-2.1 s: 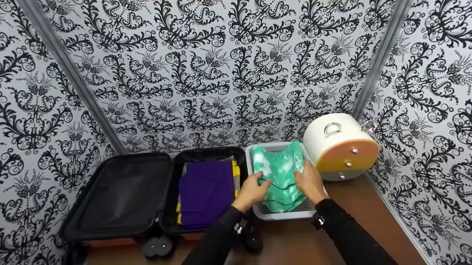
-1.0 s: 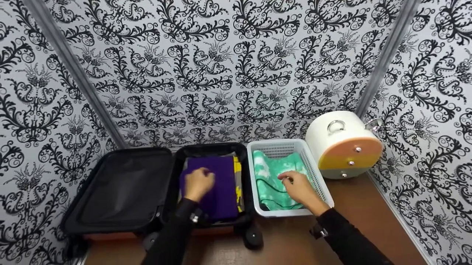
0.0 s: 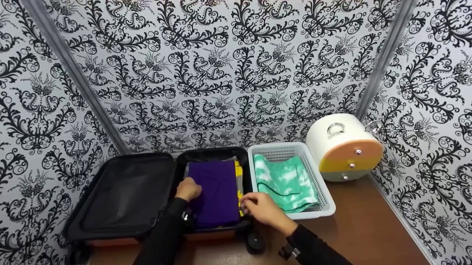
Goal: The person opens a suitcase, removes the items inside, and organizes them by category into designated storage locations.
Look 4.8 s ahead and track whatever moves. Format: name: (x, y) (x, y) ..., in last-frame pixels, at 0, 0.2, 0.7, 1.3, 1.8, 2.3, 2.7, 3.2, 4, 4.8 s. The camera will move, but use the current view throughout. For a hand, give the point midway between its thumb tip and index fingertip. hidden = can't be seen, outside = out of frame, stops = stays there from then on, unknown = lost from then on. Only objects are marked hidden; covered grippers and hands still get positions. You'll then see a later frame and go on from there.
purple garment: (215, 192) (215, 188) (234, 172) (265, 174) (282, 167) (284, 179) stops
yellow camouflage garment: (239, 179) (239, 179) (239, 179) (239, 179) (239, 179) (239, 179) (239, 179) (239, 179) (215, 193) (215, 177)
left hand: (198, 190) (201, 171) (231, 149) (248, 159) (263, 164) (275, 188) (263, 184) (206, 172) (192, 195) (210, 156)
right hand: (243, 203) (241, 197) (243, 186) (284, 167) (300, 159) (302, 175) (293, 180) (271, 190) (256, 204) (245, 192)

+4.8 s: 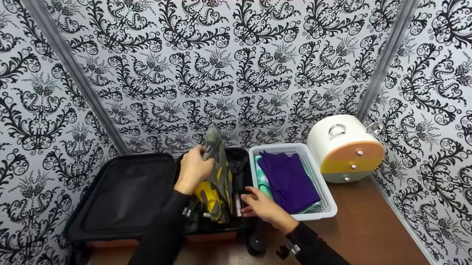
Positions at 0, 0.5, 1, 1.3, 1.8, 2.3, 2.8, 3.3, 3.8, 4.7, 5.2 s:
yellow camouflage garment: (217, 178) (230, 177) (259, 168) (275, 166) (282, 178) (282, 179) (282, 160) stops
pale blue plastic basket: (291, 182) (291, 182) (291, 182) (291, 182) (291, 182) (291, 182) (291, 182) (291, 182) (289, 182) (284, 161) (284, 162)
left hand: (211, 157) (222, 155) (236, 158) (250, 164) (267, 184) (268, 190) (275, 197) (249, 220) (232, 234) (232, 234) (233, 240)
right hand: (246, 193) (245, 183) (283, 164) (302, 156) (308, 163) (302, 173) (295, 188) (292, 204) (289, 221) (284, 189) (285, 189)

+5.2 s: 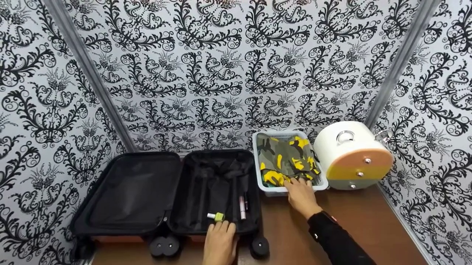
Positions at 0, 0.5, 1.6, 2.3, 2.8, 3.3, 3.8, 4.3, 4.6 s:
white oval cosmetics organizer: (353, 155) (353, 155) (353, 155) (348, 156) (353, 165) (364, 179) (368, 197) (364, 213) (362, 216)
right hand: (289, 190) (289, 190) (352, 129) (349, 140) (357, 148) (360, 159) (362, 168) (357, 179) (354, 182)

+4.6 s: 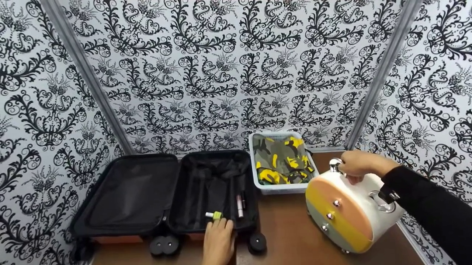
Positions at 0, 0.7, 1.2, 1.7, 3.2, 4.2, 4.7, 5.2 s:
white oval cosmetics organizer: (353, 208) (342, 212) stops
orange organizer drawer: (341, 204) (341, 204) (341, 204) (341, 204) (296, 207) stops
left hand: (234, 234) (234, 234) (237, 234) (260, 222) (276, 203) (233, 202) (222, 220) (220, 216)
right hand: (345, 177) (329, 177) (321, 177) (321, 179) stops

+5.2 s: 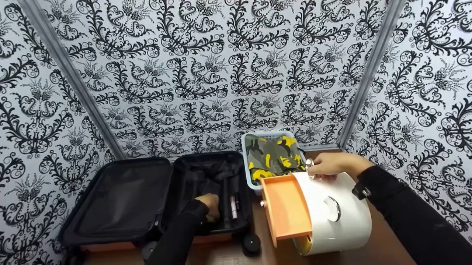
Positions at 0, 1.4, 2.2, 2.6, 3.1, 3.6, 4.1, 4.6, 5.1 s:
orange organizer drawer: (285, 206) (285, 206) (285, 206) (286, 208) (298, 205) stops
yellow organizer drawer: (305, 244) (305, 244) (305, 244) (305, 244) (305, 244) (305, 244) (296, 220) (291, 217) (283, 217)
left hand: (213, 219) (296, 211) (263, 192) (269, 205) (295, 200) (301, 201) (294, 215) (283, 216) (264, 217)

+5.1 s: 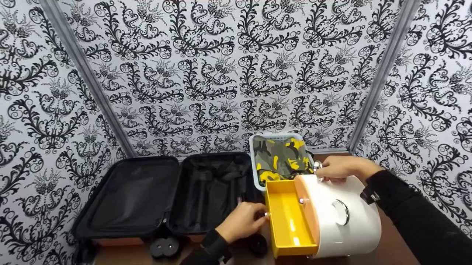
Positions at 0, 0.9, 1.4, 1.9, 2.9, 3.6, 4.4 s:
black lipstick tube: hidden hidden hidden (249, 176) hidden (291, 217) (291, 217)
left hand: (270, 218) (249, 203) (247, 203) (255, 176) (293, 228) (268, 206) (285, 219)

